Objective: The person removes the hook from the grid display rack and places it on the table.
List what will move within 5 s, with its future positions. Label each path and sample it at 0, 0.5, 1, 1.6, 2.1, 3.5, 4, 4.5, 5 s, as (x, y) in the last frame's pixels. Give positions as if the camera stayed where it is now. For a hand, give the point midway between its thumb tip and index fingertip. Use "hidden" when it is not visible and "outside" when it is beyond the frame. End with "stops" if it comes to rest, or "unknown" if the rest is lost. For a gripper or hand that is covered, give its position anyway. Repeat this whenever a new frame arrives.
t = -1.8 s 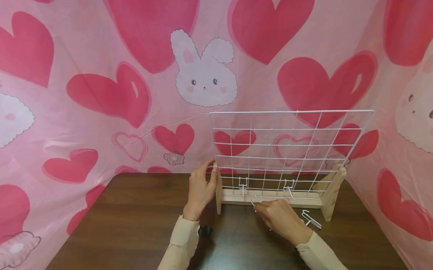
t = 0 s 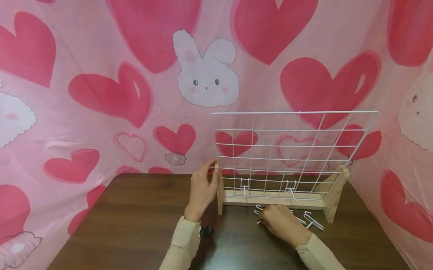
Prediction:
right hand: (261, 224) (262, 224) (264, 224) (264, 226) (263, 226) (278, 198) (285, 195) (290, 195) (295, 197)

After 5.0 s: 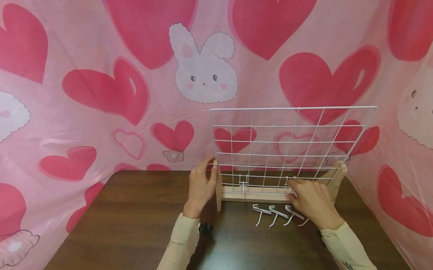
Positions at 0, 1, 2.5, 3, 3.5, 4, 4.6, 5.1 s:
white metal hook: (290, 184) (290, 185) (291, 181) (285, 183) (279, 186) (269, 191) (260, 203) (253, 206)
right hand: (293, 193) (295, 190) (295, 186) (289, 187) (283, 191) (274, 200) (266, 208) (258, 211)

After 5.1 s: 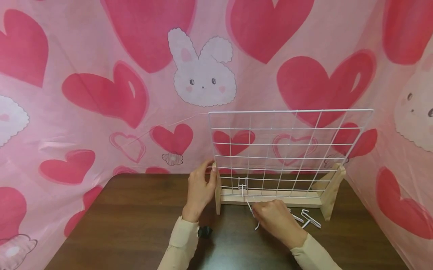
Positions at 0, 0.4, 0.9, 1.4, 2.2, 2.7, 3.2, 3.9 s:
white metal hook: (252, 209) (247, 209) (244, 210) (242, 213) stops
right hand: (257, 214) (253, 217) (249, 216) (247, 218) (249, 224) (252, 224) (252, 224) (250, 227)

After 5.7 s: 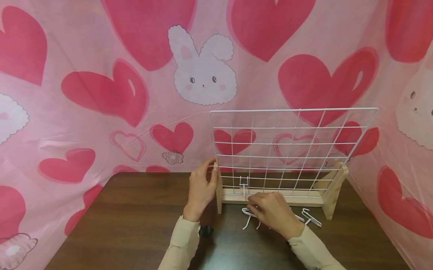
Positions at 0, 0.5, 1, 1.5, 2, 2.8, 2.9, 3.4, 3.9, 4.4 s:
right hand: (249, 206) (249, 200) (248, 194) (245, 193) (244, 191) stops

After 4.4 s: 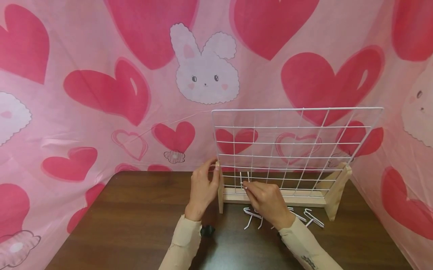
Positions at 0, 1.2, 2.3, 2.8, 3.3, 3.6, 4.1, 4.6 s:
white metal hook: (244, 182) (237, 196) (235, 204) (234, 207) (232, 211) (232, 212) (231, 216) (231, 216)
right hand: (244, 189) (239, 203) (237, 212) (237, 216) (236, 221) (237, 222) (238, 224) (238, 226)

